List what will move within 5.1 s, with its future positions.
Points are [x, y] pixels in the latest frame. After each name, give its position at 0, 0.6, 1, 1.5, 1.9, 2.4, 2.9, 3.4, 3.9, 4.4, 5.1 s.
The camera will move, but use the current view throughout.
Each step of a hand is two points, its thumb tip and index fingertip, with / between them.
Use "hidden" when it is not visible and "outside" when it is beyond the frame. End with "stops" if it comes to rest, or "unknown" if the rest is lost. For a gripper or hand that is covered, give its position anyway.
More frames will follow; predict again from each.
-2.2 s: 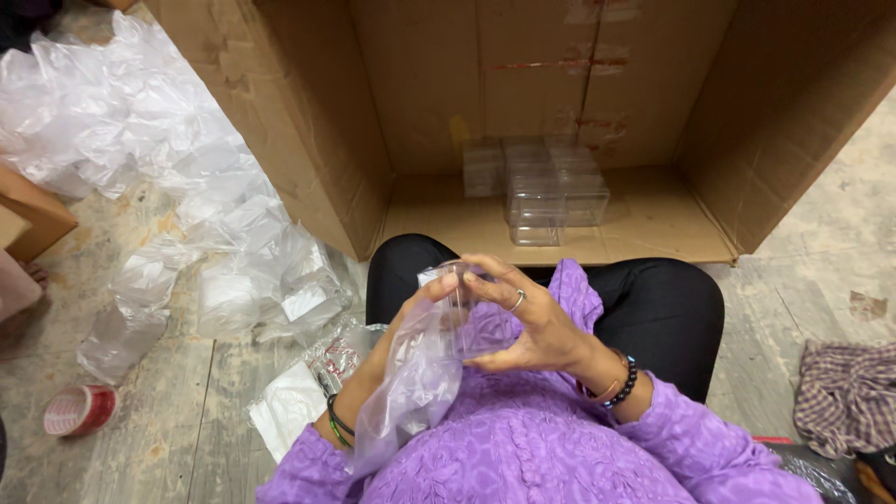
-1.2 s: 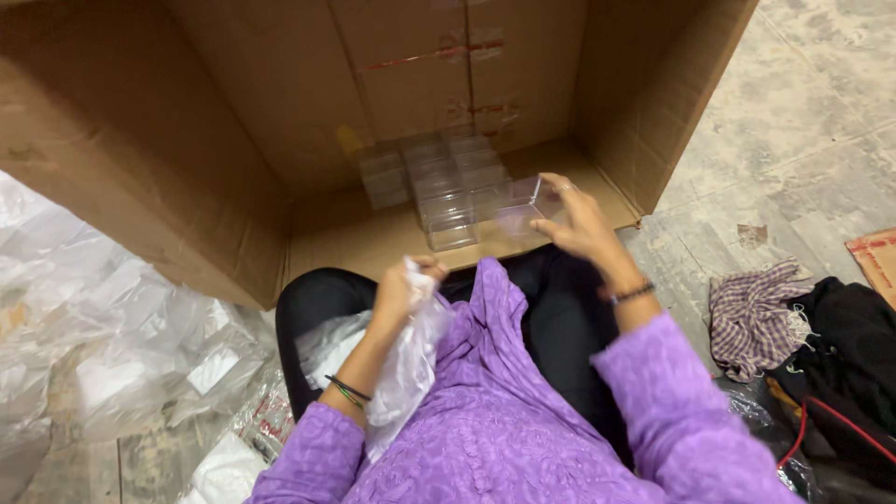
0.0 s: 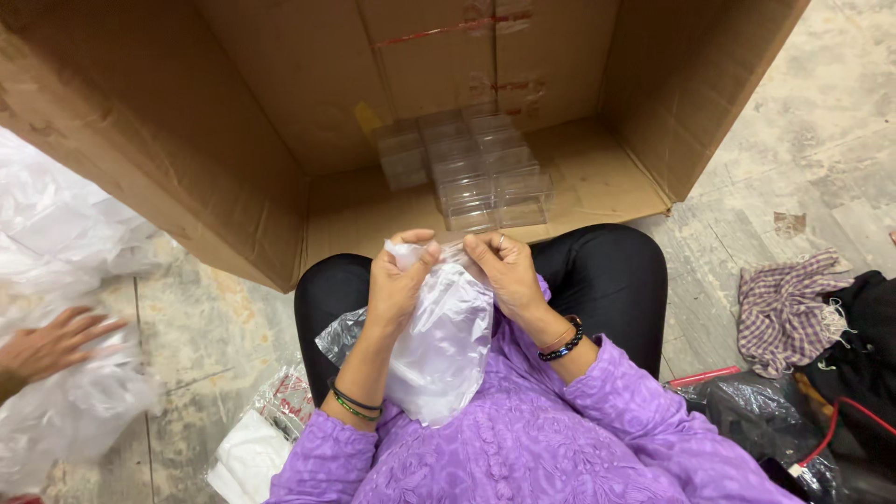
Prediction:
bunch of clear plastic bags: [434, 343] [413, 370] [458, 293] [335, 435] [357, 456] [291, 427] [303, 420] [362, 369] [409, 346] [420, 350] [447, 313]
clear plastic box: [469, 210] [469, 210] [464, 221] [337, 344] [408, 382] [221, 341] [233, 330] [214, 320] stops
clear plastic box: [403, 158] [403, 158] [403, 158] [403, 158] [403, 158] [422, 170] [417, 177] [481, 237] [481, 223] [481, 223] [470, 230]
left hand: [433, 252]/[429, 251] [422, 293]/[433, 292] [458, 233]/[458, 233] [305, 360]/[317, 359] [362, 398]/[374, 397] [246, 364]/[208, 363] [249, 352]/[229, 348] [338, 273]/[357, 268] [396, 225]/[400, 213] [425, 266]/[422, 269] [441, 230]/[448, 232]
right hand: [469, 243]/[462, 246] [493, 280]/[493, 278] [493, 199]/[496, 204] [375, 315]/[383, 326] [346, 335]/[349, 325] [425, 193]/[403, 147] [408, 199]/[381, 147] [490, 266]/[453, 216] [435, 279]/[435, 237] [456, 250]/[451, 259] [510, 217]/[516, 228]

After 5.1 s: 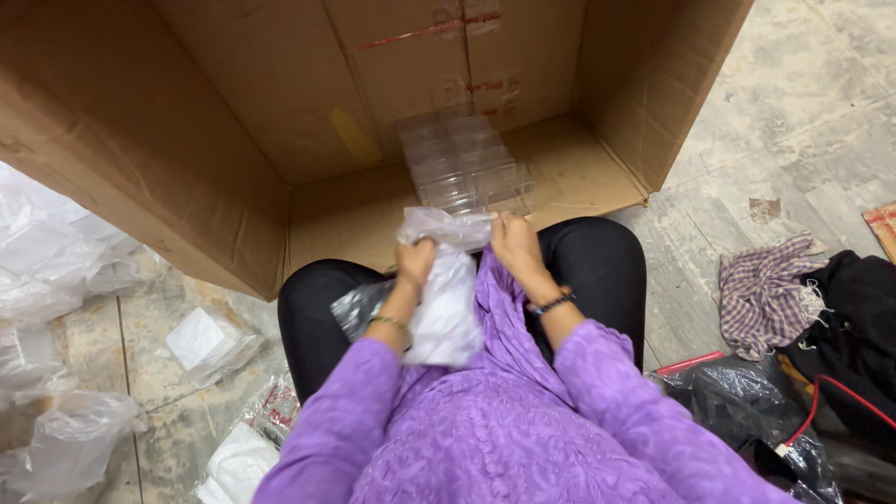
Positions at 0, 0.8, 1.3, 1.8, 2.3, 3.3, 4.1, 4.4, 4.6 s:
bunch of clear plastic bags: [437, 315] [307, 470] [284, 467] [241, 465] [346, 333] [372, 364] [351, 412] [339, 484] outside
clear plastic box: [455, 231] [314, 411] [200, 390] [204, 374] stops
clear plastic box: [447, 205] [447, 205] [447, 205] [447, 205] [447, 205] [447, 205] [342, 297] [372, 367] [382, 393]
left hand: [427, 233]/[434, 234] [207, 453]/[225, 429] [249, 421]/[238, 410] [221, 397]/[218, 401] [363, 240]/[360, 217] [387, 266]/[410, 261] [329, 297]/[332, 280] [329, 376]/[341, 362] [360, 402]/[378, 399]
right hand: [494, 217]/[501, 227] [333, 353]/[349, 353] [492, 241]/[505, 223] [518, 217]/[546, 179] [398, 286]/[392, 246] [474, 259]/[470, 253] [402, 275]/[402, 277] [365, 319]/[372, 319] [337, 343]/[341, 341]

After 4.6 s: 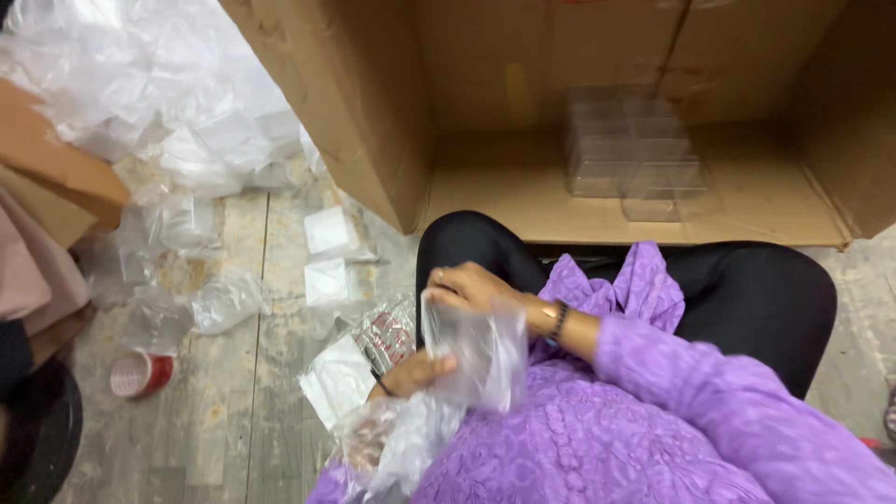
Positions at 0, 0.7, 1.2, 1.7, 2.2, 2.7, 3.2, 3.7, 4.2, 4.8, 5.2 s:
bunch of clear plastic bags: [399, 448] [370, 351] [430, 325] [471, 321] [472, 328] [483, 327] [481, 321] [536, 305] [537, 311] [401, 394] [363, 363]
clear plastic box: [658, 193] [658, 193] [658, 193] [658, 193] [658, 193] [658, 193] [658, 193] [658, 193] [613, 202] [429, 333] [350, 307]
clear plastic box: [473, 353] [424, 300] [381, 253] stops
left hand: [438, 352]/[452, 355] [348, 247]/[358, 242] [462, 244]/[459, 245] [506, 229]/[486, 228] [504, 238]/[492, 227] [513, 240]/[512, 231] [511, 249]/[507, 260] [585, 207]/[591, 200] [562, 198]/[567, 194] [387, 323]/[414, 325] [344, 298]/[336, 311]
right hand: [440, 292]/[442, 292] [465, 264]/[462, 242] [511, 246]/[505, 229] [536, 228]/[536, 207] [542, 225]/[537, 217] [539, 243]/[533, 232] [558, 232]/[555, 235] [659, 205]/[660, 200] [620, 199]/[608, 197] [461, 267]/[463, 265] [575, 176]/[588, 144]

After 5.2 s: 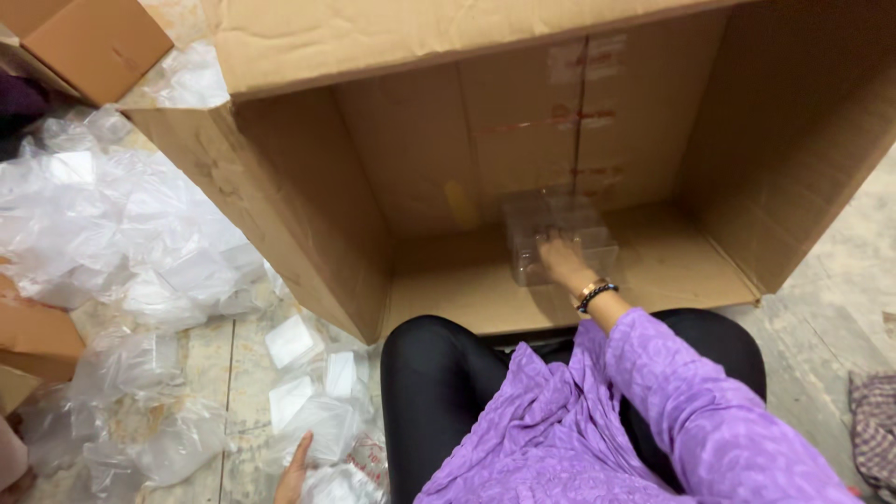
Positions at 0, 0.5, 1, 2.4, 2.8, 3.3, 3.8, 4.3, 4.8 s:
bunch of clear plastic bags: [343, 487] [420, 420] [452, 396] [454, 456] [476, 357] [504, 356] [410, 463] [400, 490] outside
clear plastic box: [533, 260] [533, 260] [533, 260] [533, 260] [533, 260] [530, 274] [423, 363] [405, 404] [454, 435]
left hand: [318, 415]/[311, 431] [396, 311]/[404, 298] [481, 319]/[475, 326] [464, 399]/[484, 382] [496, 281]/[500, 277] [508, 248]/[507, 239] [380, 347]/[397, 341] [383, 414]/[399, 407] [410, 439]/[426, 422]
right hand: [529, 260]/[535, 232] [460, 336]/[447, 308] [500, 323]/[490, 306] [557, 370]/[552, 370] [546, 267]/[554, 264] [546, 256]/[546, 260] [457, 341]/[450, 333] [441, 362]/[434, 366] [420, 355]/[418, 340]

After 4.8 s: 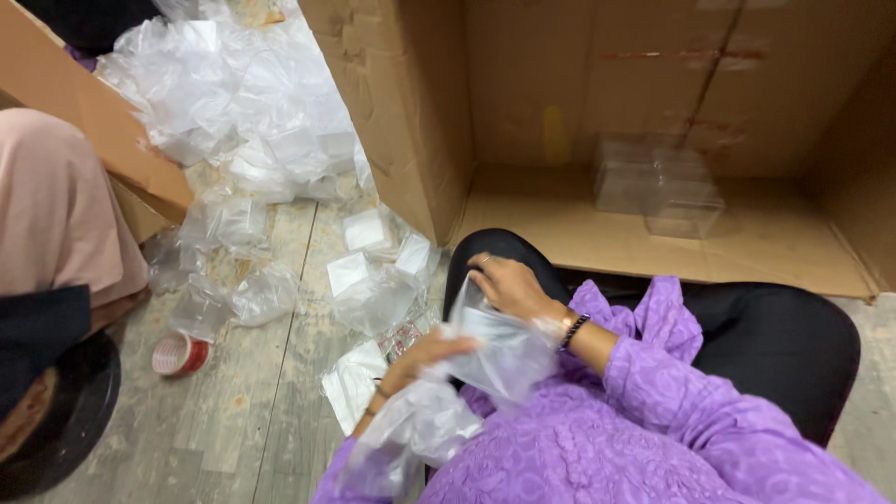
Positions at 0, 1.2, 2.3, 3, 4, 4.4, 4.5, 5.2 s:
bunch of clear plastic bags: [413, 434] [468, 324] [510, 286] [511, 305] [537, 349] [529, 352] [528, 356] [625, 321]
clear plastic box: [497, 350] [360, 275] stops
clear plastic box: [683, 210] [683, 210] [683, 210] [683, 210] [683, 210] [683, 210] [683, 210] [684, 235]
left hand: [452, 347]/[468, 338] [511, 233]/[509, 219] [542, 228]/[531, 225] [483, 198]/[490, 205] [556, 270]/[543, 270] [558, 279]/[556, 289] [555, 281]/[557, 294] [655, 216]/[652, 210]
right hand: [475, 277]/[476, 264] [552, 255]/[550, 241] [547, 287]/[548, 261] [532, 347]/[523, 335] [588, 267]/[579, 272] [592, 275]/[586, 279] [589, 279]/[582, 286] [734, 226]/[735, 227]

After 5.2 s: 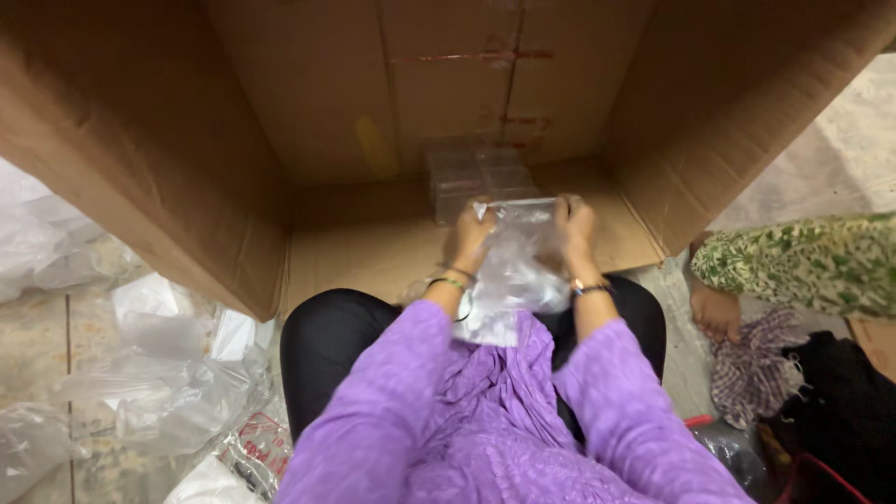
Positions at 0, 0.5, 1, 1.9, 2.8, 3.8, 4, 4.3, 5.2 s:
bunch of clear plastic bags: [490, 308] [466, 330] [327, 482] [311, 404] [365, 339] [409, 349] [412, 365] [405, 389] [394, 337]
clear plastic box: [521, 224] [480, 256] [384, 391] [205, 434] hidden hidden hidden hidden hidden
clear plastic box: hidden hidden [459, 199] [450, 244] [456, 241] [469, 230] stops
left hand: [494, 203]/[490, 195] [440, 237]/[450, 245] [307, 401]/[329, 378] [336, 332]/[309, 306] [457, 257]/[426, 247] [367, 250]/[377, 227] [365, 252]/[373, 225] [396, 290]/[391, 289] [413, 305]/[428, 300]
right hand: [557, 200]/[558, 199] [506, 229]/[484, 232] [383, 313]/[380, 311] [462, 252]/[467, 209] [492, 202]/[497, 143] [430, 306]/[428, 253] [423, 288]/[419, 264] [445, 287]/[437, 275] [490, 297]/[487, 292]

